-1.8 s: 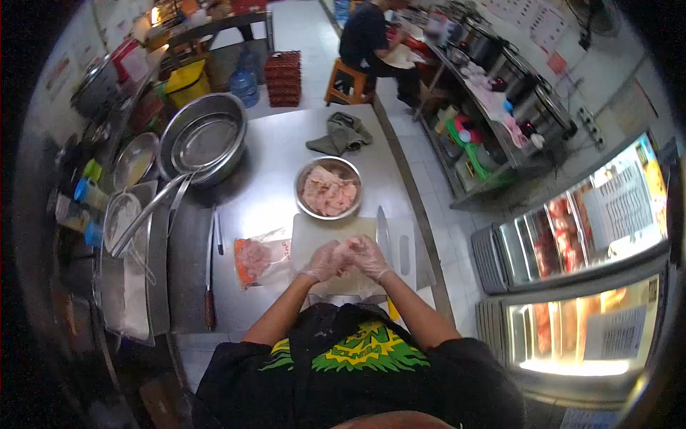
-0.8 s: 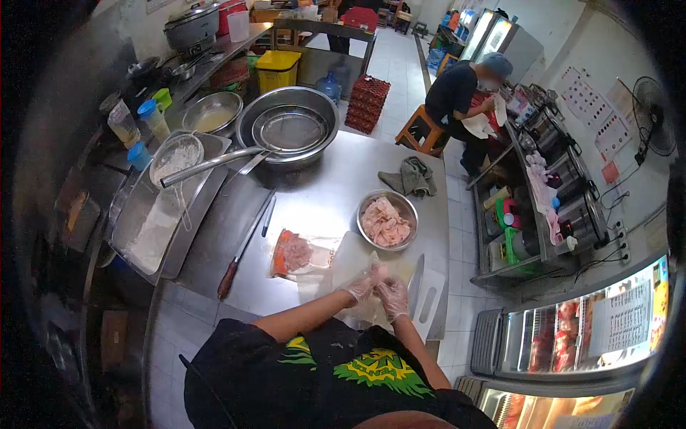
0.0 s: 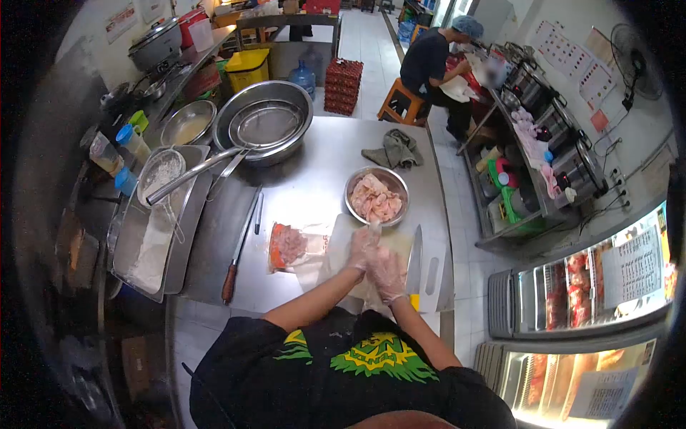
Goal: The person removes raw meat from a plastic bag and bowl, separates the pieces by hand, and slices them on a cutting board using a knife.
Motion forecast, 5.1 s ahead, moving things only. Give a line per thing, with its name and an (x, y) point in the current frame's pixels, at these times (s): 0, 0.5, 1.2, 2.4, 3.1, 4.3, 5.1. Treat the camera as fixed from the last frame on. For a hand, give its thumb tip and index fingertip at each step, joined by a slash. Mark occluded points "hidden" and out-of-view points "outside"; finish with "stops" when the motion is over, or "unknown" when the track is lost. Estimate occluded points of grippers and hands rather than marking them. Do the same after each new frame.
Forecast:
piece of raw chicken skin: (375, 255) (383, 254) (382, 252) (381, 256) (380, 262) (375, 278) (379, 277)
left hand: (384, 246)/(373, 228) (377, 236)/(380, 240) (385, 253)/(385, 248) (374, 238)/(383, 241) (374, 258)/(376, 252) (365, 265)/(364, 262) (364, 262)/(363, 266)
right hand: (371, 262)/(376, 256) (383, 260)/(384, 257) (385, 260)/(391, 265) (396, 253)/(394, 255) (395, 263)/(396, 263) (389, 277)/(386, 274) (395, 276)/(398, 278)

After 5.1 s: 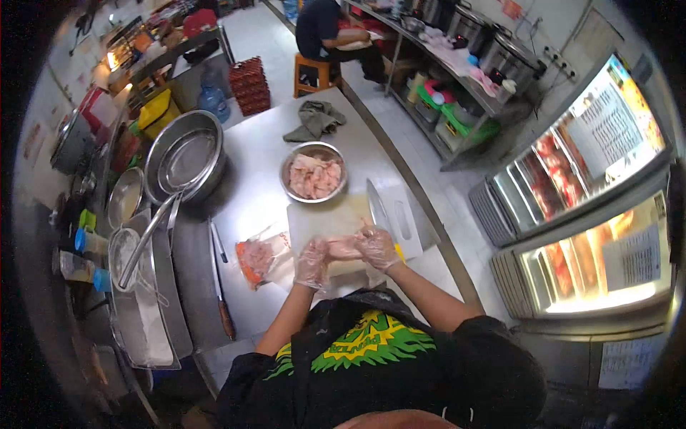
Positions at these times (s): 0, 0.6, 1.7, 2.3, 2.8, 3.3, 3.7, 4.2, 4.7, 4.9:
yellow-handled kitchen knife: (384, 224) (384, 224) (368, 254) (361, 251) (357, 249) (377, 246) (370, 249) (380, 237) (371, 247) (365, 250)
piece of raw chicken skin: (343, 248) (337, 261) (338, 255) (342, 251) (336, 252) (333, 252) (334, 250) (346, 232) (344, 247) (341, 248)
left hand: (321, 241)/(323, 244) (339, 254)/(336, 252) (330, 259)/(324, 262) (338, 252)/(334, 251) (337, 245)/(333, 252) (342, 252)/(326, 249) (328, 252)/(318, 251) (347, 226)/(343, 229) (333, 251)/(329, 251) (331, 249)/(328, 248)
right hand: (357, 240)/(361, 240) (403, 239)/(410, 232) (385, 263)/(386, 260) (378, 263)/(378, 258) (368, 255)/(370, 252) (390, 263)/(390, 252) (385, 261)/(385, 252) (392, 253)/(391, 242) (384, 259)/(383, 252) (383, 262)/(382, 256)

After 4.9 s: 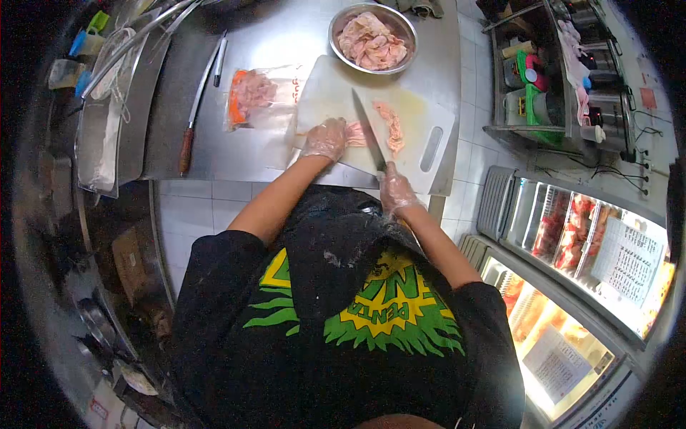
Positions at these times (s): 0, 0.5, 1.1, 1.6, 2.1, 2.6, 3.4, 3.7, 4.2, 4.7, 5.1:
yellow-handled kitchen knife: (376, 153) (348, 112) (370, 144) (393, 148) (380, 163) (346, 133) (392, 176) (415, 184) (426, 174) (427, 161) (433, 156)
piece of raw chicken skin: (353, 134) (341, 134) (352, 135) (359, 135) (345, 129) (343, 137) (339, 135) hidden hidden hidden hidden
left hand: (341, 129)/(338, 126) (342, 136)/(341, 133) (346, 131)/(342, 128) (363, 131)/(362, 134) (340, 136)/(328, 138) (339, 143)/(337, 140) (343, 138)/(337, 133) (397, 130)/(401, 132) (392, 88)/(395, 77) (375, 37)/(373, 27) (411, 45)/(408, 34)
right hand: (386, 177)/(389, 171) (347, 118)/(354, 113) (374, 162)/(379, 154) (393, 174)/(400, 167) (386, 185)/(391, 176) (346, 149)/(353, 140) (395, 200)/(402, 191) (407, 206)/(419, 201) (418, 193)/(428, 190) (424, 181)/(434, 171) (429, 177)/(438, 168)

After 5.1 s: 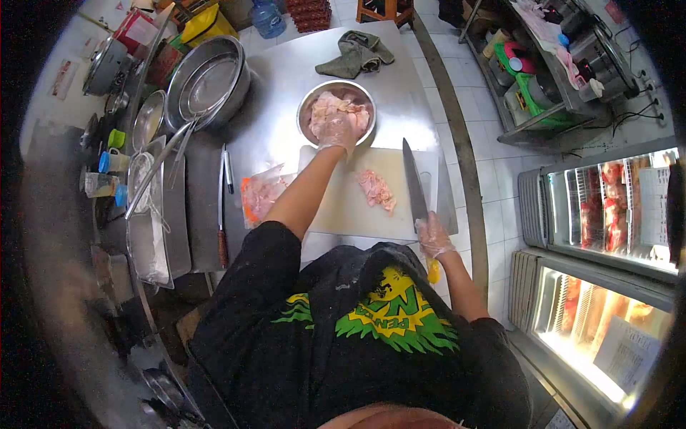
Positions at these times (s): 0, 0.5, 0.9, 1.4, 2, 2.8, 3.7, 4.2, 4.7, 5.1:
yellow-handled kitchen knife: (419, 205) (404, 191) (393, 191) stops
piece of raw chicken skin: hidden (333, 117) (332, 136) (323, 204) (315, 212) (299, 210) (295, 200) (291, 198) (301, 207) (305, 218)
left hand: (358, 114)/(351, 105) (337, 114)/(336, 106) (334, 151)/(342, 129) (321, 197)/(325, 206) (294, 198)/(301, 198) (296, 207)/(297, 207) (279, 201)/(280, 195) (290, 208)/(290, 198) (280, 202)/(286, 194) (280, 208)/(286, 196)
right hand: (419, 226)/(429, 213) (400, 202)/(410, 203) (393, 207)/(404, 195) (334, 189)/(334, 185) (310, 205)/(311, 204) (291, 214)/(296, 201) (298, 201)/(298, 200) (300, 203)/(302, 194) (314, 206)/(315, 200) (333, 232)/(334, 215)

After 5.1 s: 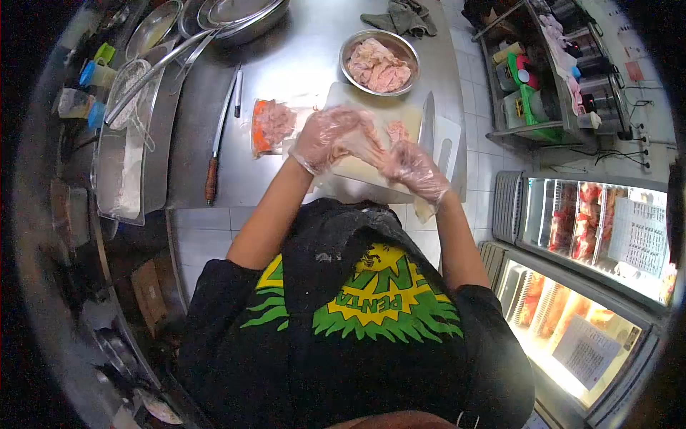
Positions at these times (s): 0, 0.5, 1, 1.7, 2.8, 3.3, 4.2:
yellow-handled kitchen knife: (427, 146) (427, 146) (427, 146) (427, 146) (427, 146) (427, 146) (452, 173)
piece of raw chicken skin: (366, 144) (360, 147) (367, 142) (370, 140) (377, 143) (359, 153) (359, 163)
left hand: (353, 122)/(359, 112) (369, 130)/(358, 126) (365, 122)/(358, 115) (356, 102)/(353, 101) (357, 86)/(335, 103) (370, 126)/(358, 129) (356, 167)/(349, 164)
right hand: (387, 166)/(388, 151) (366, 149)/(374, 142) (377, 139)/(380, 137) (388, 155)/(386, 152) (383, 142)/(389, 136) (425, 160)/(433, 157) (445, 195)/(448, 186)

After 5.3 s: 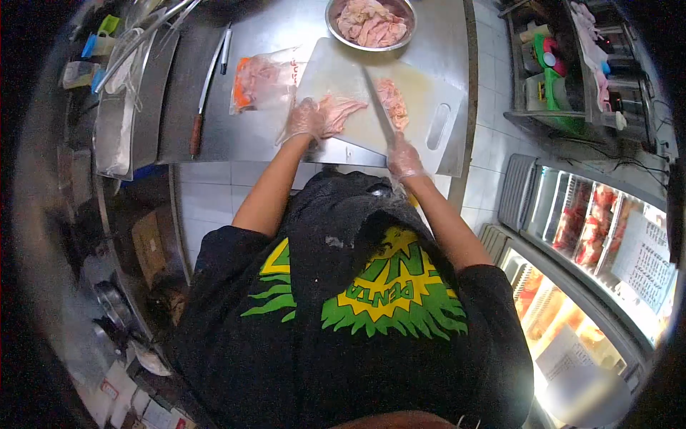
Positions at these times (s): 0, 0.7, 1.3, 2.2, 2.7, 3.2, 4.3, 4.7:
yellow-handled kitchen knife: (387, 129) (335, 90) (329, 95) (377, 133) (388, 135) (362, 134) (344, 102) (373, 132)
left hand: (328, 111)/(315, 106) (327, 106)/(325, 103) (326, 106)/(322, 91) (319, 104)/(314, 103) (345, 86)/(336, 89) (324, 114)/(318, 113) (323, 121)/(316, 118) (321, 118)/(314, 112)
right hand: (392, 148)/(396, 141) (339, 94)/(346, 101) (334, 97)/(342, 109) (380, 155)/(386, 145) (387, 159)/(393, 148) (367, 153)/(374, 143) (350, 121)/(356, 113) (376, 150)/(383, 140)

